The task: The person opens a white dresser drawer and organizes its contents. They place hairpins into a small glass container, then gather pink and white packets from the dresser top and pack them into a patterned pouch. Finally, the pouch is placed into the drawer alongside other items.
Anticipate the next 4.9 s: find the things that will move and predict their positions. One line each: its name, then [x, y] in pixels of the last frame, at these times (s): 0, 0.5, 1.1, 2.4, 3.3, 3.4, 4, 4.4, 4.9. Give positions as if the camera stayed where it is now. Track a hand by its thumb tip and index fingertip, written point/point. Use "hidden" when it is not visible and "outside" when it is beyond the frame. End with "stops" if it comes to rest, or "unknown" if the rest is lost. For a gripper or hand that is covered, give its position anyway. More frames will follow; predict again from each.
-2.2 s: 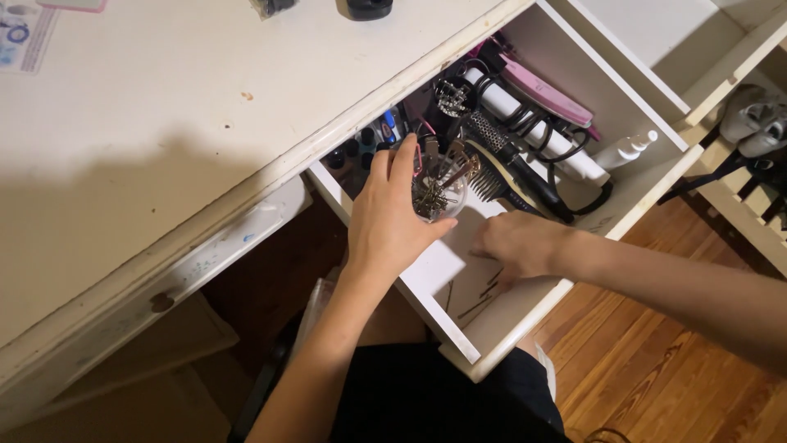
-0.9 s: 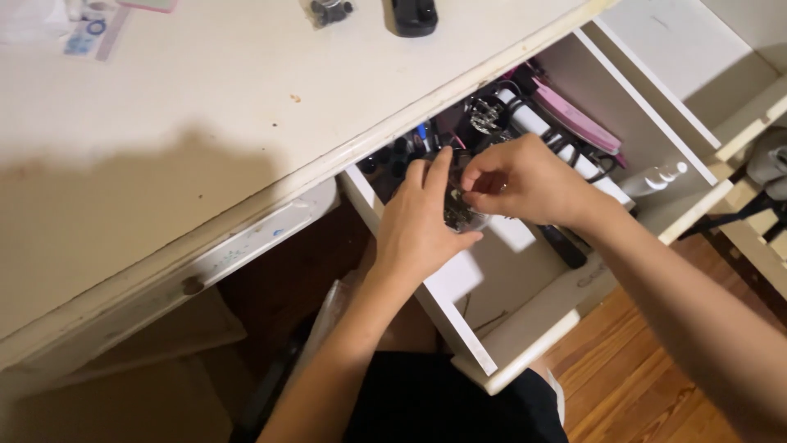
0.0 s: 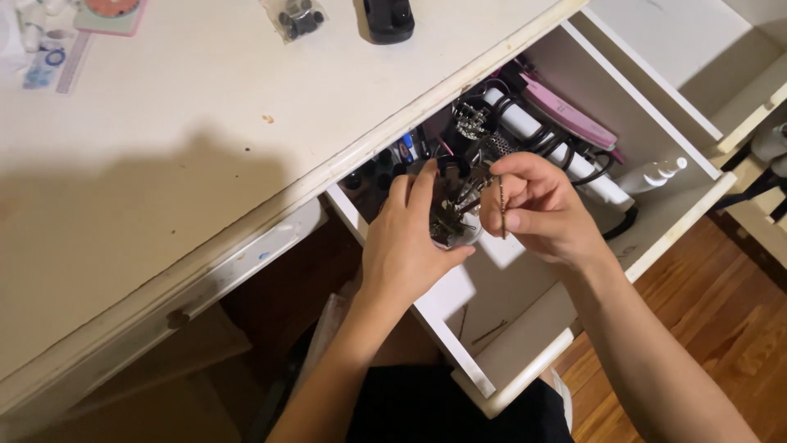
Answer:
small glass container of hairpins: [453, 215] [461, 207] [458, 214] [459, 219] [500, 246] [534, 259] [514, 245] hidden hidden
left hand: [466, 254]/[431, 165] [466, 252]/[432, 164] [466, 256]/[432, 163] [467, 254]/[432, 165] [490, 287]/[486, 186] [500, 301]/[526, 205] [483, 255]/[485, 182] [162, 275]/[115, 230] outside
right hand: [502, 226]/[492, 164] [518, 225]/[510, 161] [490, 330]/[470, 322] [476, 297]/[483, 299] [541, 195]/[536, 190] [549, 214]/[541, 224] [567, 178]/[563, 191] [490, 153]/[496, 165] [137, 172]/[163, 174]

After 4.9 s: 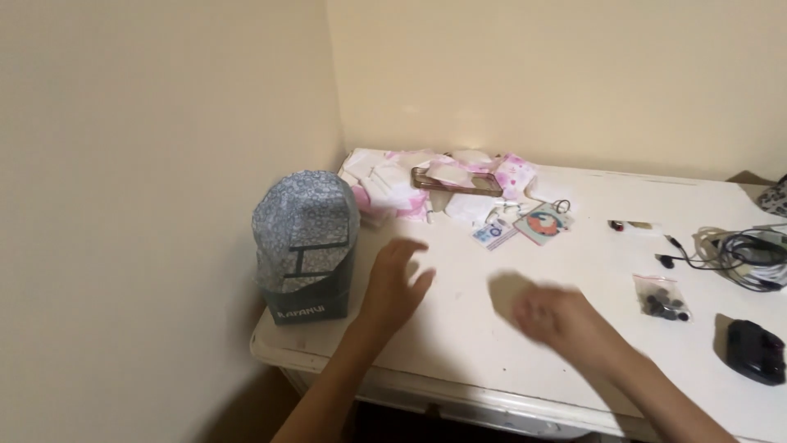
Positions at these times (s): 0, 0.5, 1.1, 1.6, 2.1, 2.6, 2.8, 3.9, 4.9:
clear phone case: [456, 182] [443, 182] [480, 162] [705, 211] [624, 256] [596, 313] [596, 314] hidden hidden
gray-blue patterned pouch: [306, 246] [306, 246] [306, 246] [306, 246] [306, 246] [306, 246] [306, 246] [306, 246] [418, 300]
small pink and white packet: [450, 174] [445, 168] hidden hidden [640, 253] [605, 302] [605, 309] outside hidden
white wrapped packet: [470, 207] [470, 207] [470, 207] [470, 207] [470, 207] [470, 207] hidden hidden [475, 191]
left hand: [430, 271]/[427, 250] [423, 182]/[406, 156] [447, 198]/[443, 182] [353, 195]/[337, 176] [326, 222]/[310, 211] [564, 320]/[565, 285] [569, 325]/[576, 285] [366, 353]/[326, 307] [369, 365]/[344, 298]
right hand: [516, 316]/[527, 327] [460, 201]/[451, 166] [497, 171]/[480, 159] [739, 238]/[728, 218] [659, 288]/[646, 269] [612, 350]/[607, 326] [589, 328]/[600, 297] outside [475, 212]/[494, 175]

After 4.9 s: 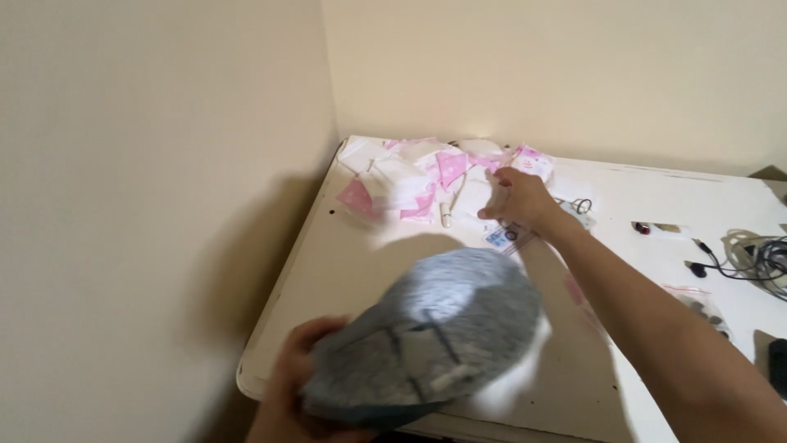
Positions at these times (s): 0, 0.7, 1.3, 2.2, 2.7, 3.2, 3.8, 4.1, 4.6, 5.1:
gray-blue patterned pouch: [424, 338] [443, 310] [466, 297] stops
stack of white packets: [396, 182] [396, 182] [396, 182] [336, 195] [353, 183] [339, 187] [360, 198] [348, 189] [333, 187] [324, 184]
white wrapped packet: [482, 193] [551, 177] [561, 180] [575, 184] stops
left hand: [366, 418]/[334, 332] [325, 298]/[321, 264] [343, 281]/[336, 253] [329, 176]/[310, 177] [323, 163]/[339, 161] [306, 150]/[330, 160] [361, 166]/[357, 160] [327, 152]/[337, 159] [314, 155]/[328, 163] [291, 152]/[317, 164]
right hand: [481, 216]/[500, 173] [559, 182]/[551, 171] [492, 194]/[475, 169] [377, 193]/[395, 173] [333, 145]/[346, 145] [363, 156]/[369, 163] [380, 167]/[374, 161] [412, 189]/[407, 171] [353, 152]/[362, 148] [395, 155]/[390, 135]

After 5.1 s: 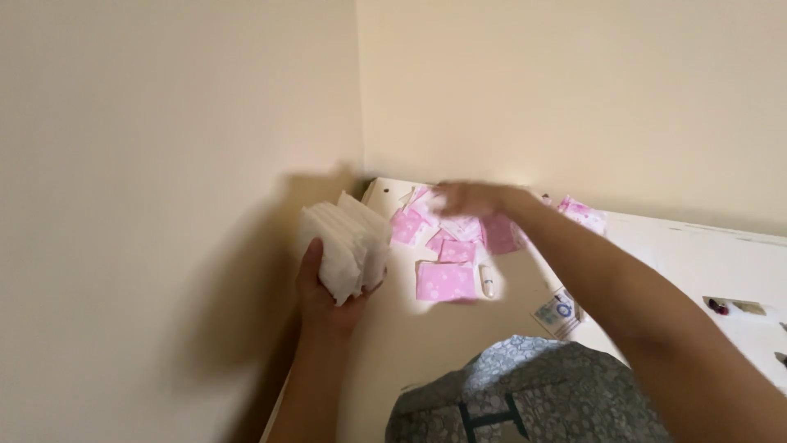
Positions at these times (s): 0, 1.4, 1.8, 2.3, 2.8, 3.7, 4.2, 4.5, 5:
gray-blue patterned pouch: [523, 396] [523, 396] [523, 396] [523, 396] [523, 396] [523, 396] [523, 396] [523, 396] [506, 430]
stack of white packets: [347, 244] [373, 251] [362, 249] [361, 252] [434, 292] [517, 381] [538, 405] [521, 409] [547, 412]
large pink floral packet: [583, 217] [583, 217] [548, 217] [554, 215] [617, 322] [609, 381] [635, 416] [654, 442] outside
left hand: [315, 220]/[342, 226] [365, 242]/[383, 222] [350, 242]/[372, 221] [349, 261]/[364, 236] [418, 391]/[443, 294] outside/[556, 374] outside/[534, 370] outside/[551, 368] outside/[528, 380]
right hand: [428, 214]/[421, 188] [414, 226]/[417, 229] [538, 262]/[563, 245] [545, 234]/[548, 186] [613, 305]/[618, 271] [603, 377]/[589, 355] outside/[550, 377] outside/[550, 392] [520, 366]/[499, 365]

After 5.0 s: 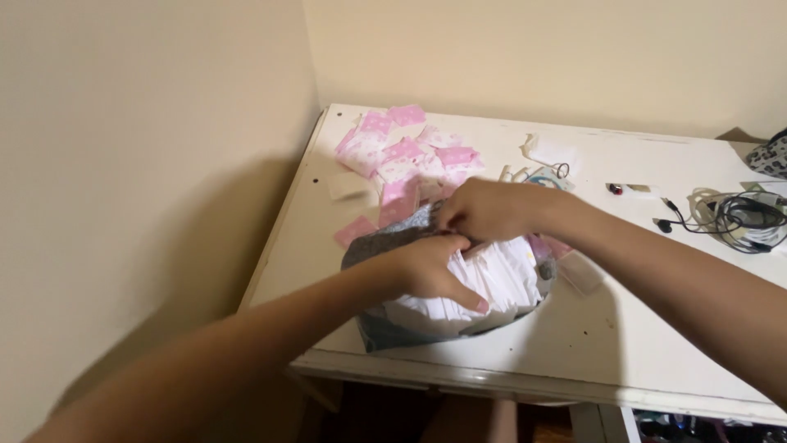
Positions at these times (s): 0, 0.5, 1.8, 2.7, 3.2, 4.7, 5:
gray-blue patterned pouch: [445, 281] [459, 297] [463, 301] [480, 277] stops
stack of white packets: [486, 283] [497, 306] [509, 305] [489, 304] [501, 300] [510, 278] [508, 289]
left hand: [482, 312]/[464, 246] [491, 337]/[485, 269] [487, 324]/[501, 272] [440, 349]/[455, 268] [476, 350]/[474, 266] [498, 335]/[480, 211] [507, 331]/[492, 266]
right hand: [454, 230]/[440, 235] [458, 262]/[458, 263] [453, 266]/[447, 259] [510, 297]/[486, 250] [537, 298]/[506, 254] [552, 302]/[505, 224] [532, 322]/[498, 267]

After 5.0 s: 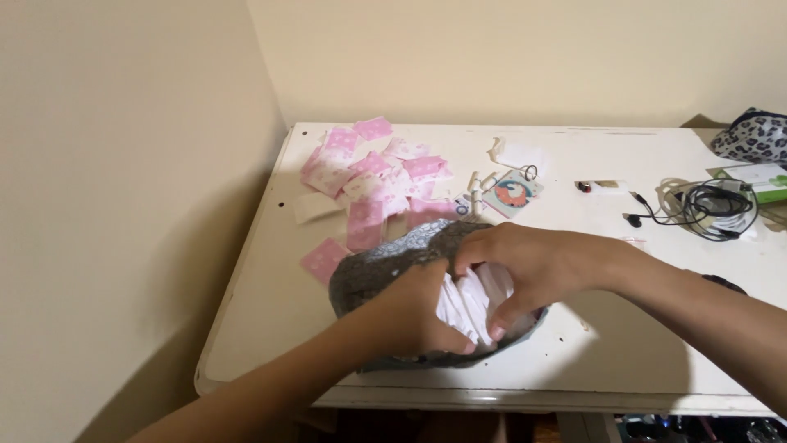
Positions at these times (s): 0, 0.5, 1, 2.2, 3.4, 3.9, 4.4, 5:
stack of white packets: [470, 305] [461, 299] [466, 309] [466, 309] [476, 305] [464, 300] [506, 275] [470, 302]
white wrapped packet: [520, 154] [520, 154] hidden hidden [548, 140] [543, 198] [418, 307] hidden
small pink dotted packet: [326, 261] [326, 261] hidden [351, 250] [333, 221] stops
left hand: [470, 351]/[456, 281] [469, 356]/[420, 229] [372, 262]/[359, 233] [364, 262]/[348, 249] [397, 314]/[398, 311] [412, 295]/[400, 298] [422, 254]/[414, 256] [415, 307]/[405, 292]
right hand: [494, 340]/[459, 283] [481, 344]/[429, 268] [468, 212]/[456, 197] [552, 181]/[550, 168] [560, 139]/[590, 84] [555, 191]/[554, 174] [421, 299]/[423, 297] [431, 183]/[433, 175]

